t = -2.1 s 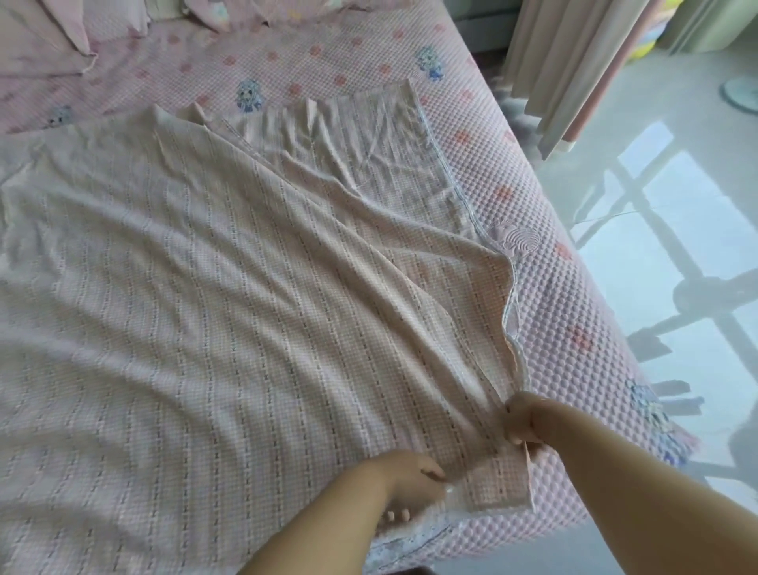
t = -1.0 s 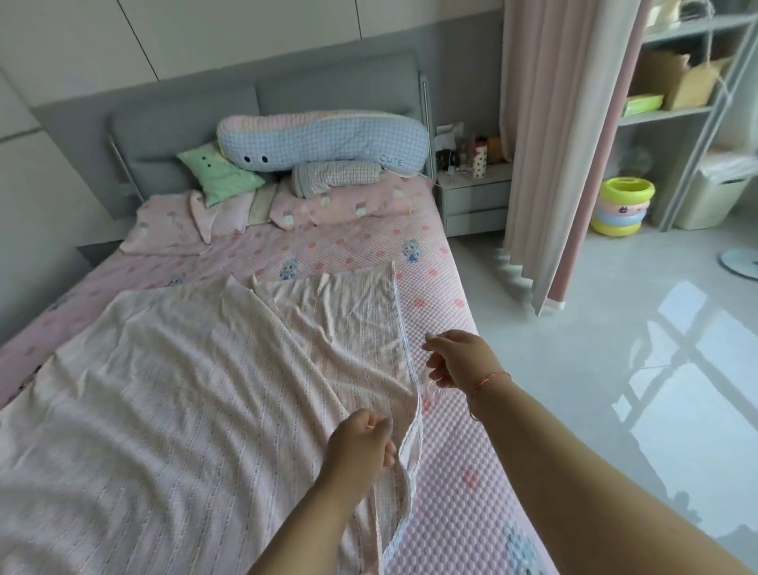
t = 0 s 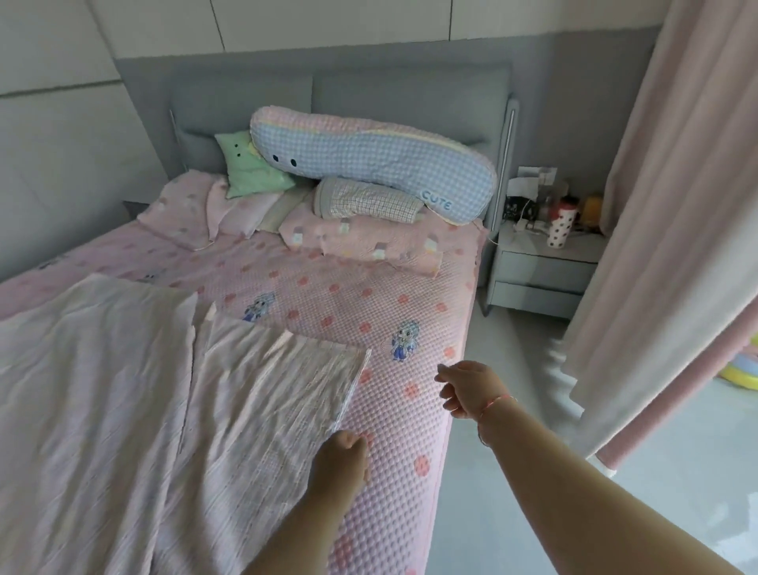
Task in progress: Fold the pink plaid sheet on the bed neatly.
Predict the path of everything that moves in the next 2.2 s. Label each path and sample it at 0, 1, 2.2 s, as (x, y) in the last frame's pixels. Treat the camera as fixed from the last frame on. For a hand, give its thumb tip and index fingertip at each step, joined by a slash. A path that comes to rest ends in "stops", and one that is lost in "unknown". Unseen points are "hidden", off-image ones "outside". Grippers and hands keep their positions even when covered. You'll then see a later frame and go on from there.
left hand: (360, 437)/(366, 448) (349, 383)/(335, 386) (228, 431)/(226, 419)
right hand: (438, 365)/(437, 381) (348, 338)/(355, 342) (250, 389)/(257, 406)

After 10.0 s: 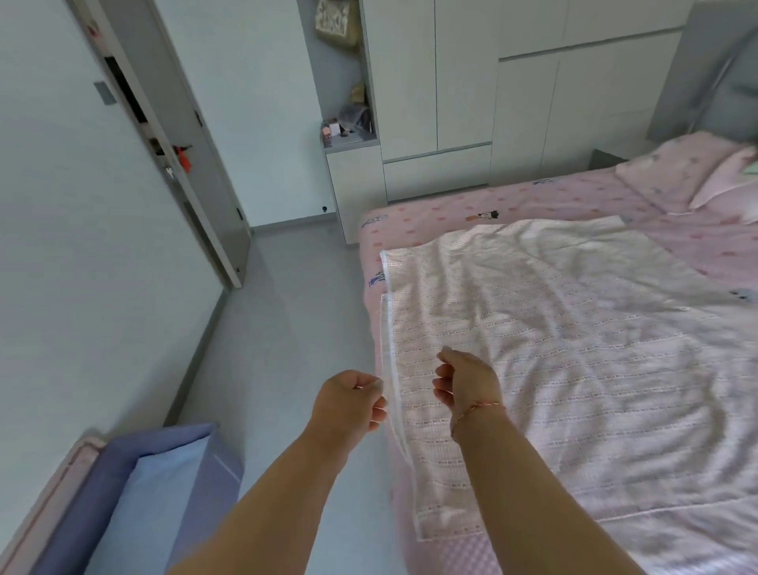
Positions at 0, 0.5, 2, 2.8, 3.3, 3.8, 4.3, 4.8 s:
pink plaid sheet: (568, 356) (568, 356) (568, 356) (459, 235) (458, 236) (454, 231) (451, 232) (453, 237)
left hand: (374, 383)/(384, 388) (329, 346)/(332, 350) (394, 229)/(393, 233) (408, 239)/(405, 242) (410, 242)/(411, 247) (396, 247)/(390, 254) (405, 238)/(407, 245) (377, 235)/(372, 242)
right hand: (441, 353)/(435, 360) (388, 333)/(381, 337) (426, 229)/(422, 228) (417, 239)/(412, 240) (419, 244)/(412, 247) (419, 237)/(412, 242) (418, 240)/(413, 245) (412, 241)/(404, 243)

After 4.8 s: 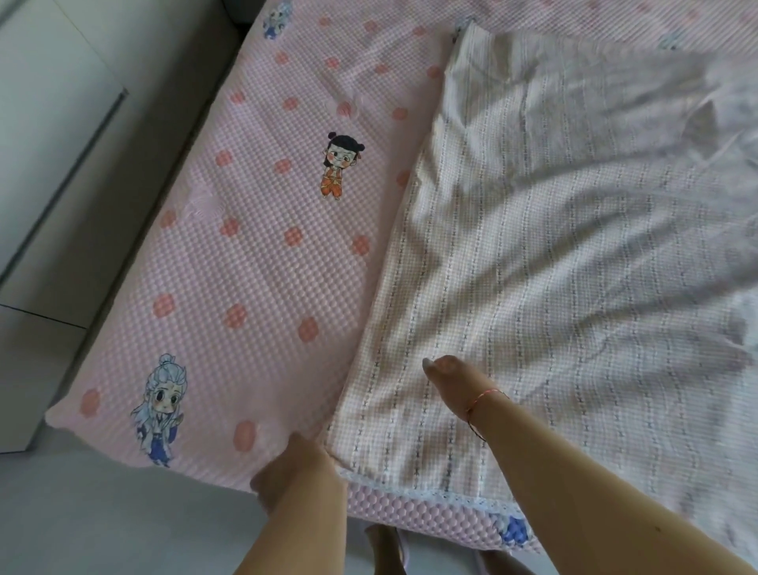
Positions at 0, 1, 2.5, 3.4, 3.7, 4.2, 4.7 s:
pink plaid sheet: (580, 273) outside outside outside outside outside outside
left hand: (298, 442)/(293, 462) (577, 320)/(605, 314) outside outside outside outside outside
right hand: (423, 357)/(437, 387) (577, 300)/(577, 308) outside outside outside outside outside

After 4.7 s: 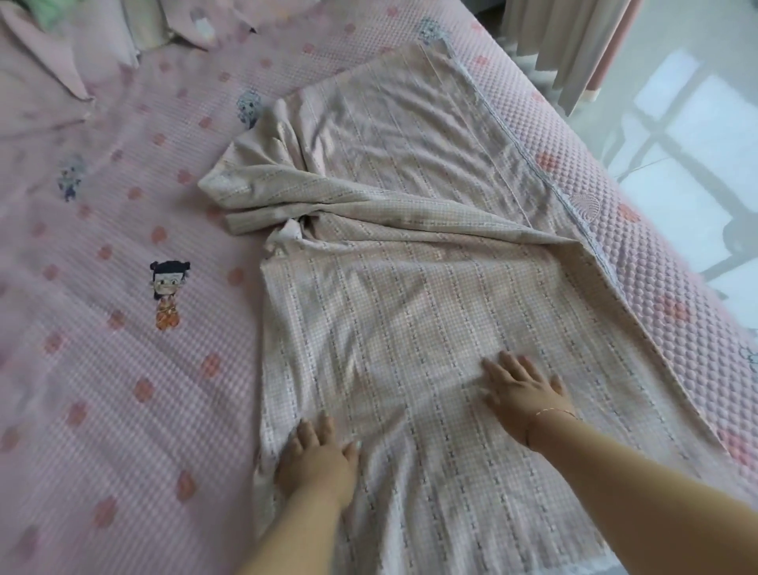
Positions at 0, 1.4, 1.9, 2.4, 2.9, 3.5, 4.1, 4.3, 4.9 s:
pink plaid sheet: (415, 290) (433, 162) stops
left hand: (351, 436)/(320, 411) outside (371, 487)/(367, 480) (437, 308)/(429, 309) (741, 110)/(714, 137) outside outside outside outside
right hand: (481, 385)/(486, 352) outside (419, 463)/(438, 466) (491, 296)/(494, 310) outside outside outside outside outside

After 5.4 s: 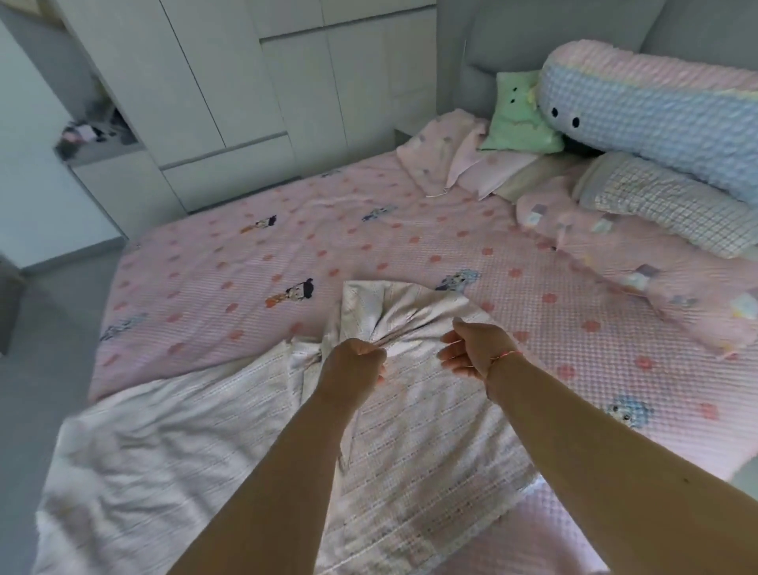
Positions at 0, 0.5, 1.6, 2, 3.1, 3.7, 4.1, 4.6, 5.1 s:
pink plaid sheet: (278, 427) (278, 427) (356, 378) (372, 346) (359, 383) (344, 390) (340, 398) (349, 423) (353, 428)
left hand: (381, 354)/(386, 357) (340, 309)/(340, 314) (371, 296)/(377, 307) (391, 284)/(398, 290) (327, 306)/(326, 306) (421, 349)/(412, 353) (437, 381)/(431, 390) (491, 469)/(488, 464) (525, 482)/(518, 459)
right hand: (455, 320)/(443, 344) (385, 292)/(377, 313) (396, 277)/(365, 290) (413, 226)/(400, 242) (445, 258)/(449, 263) (419, 321)/(427, 322) (469, 324)/(479, 324) (561, 397)/(572, 397) (571, 425)/(564, 417)

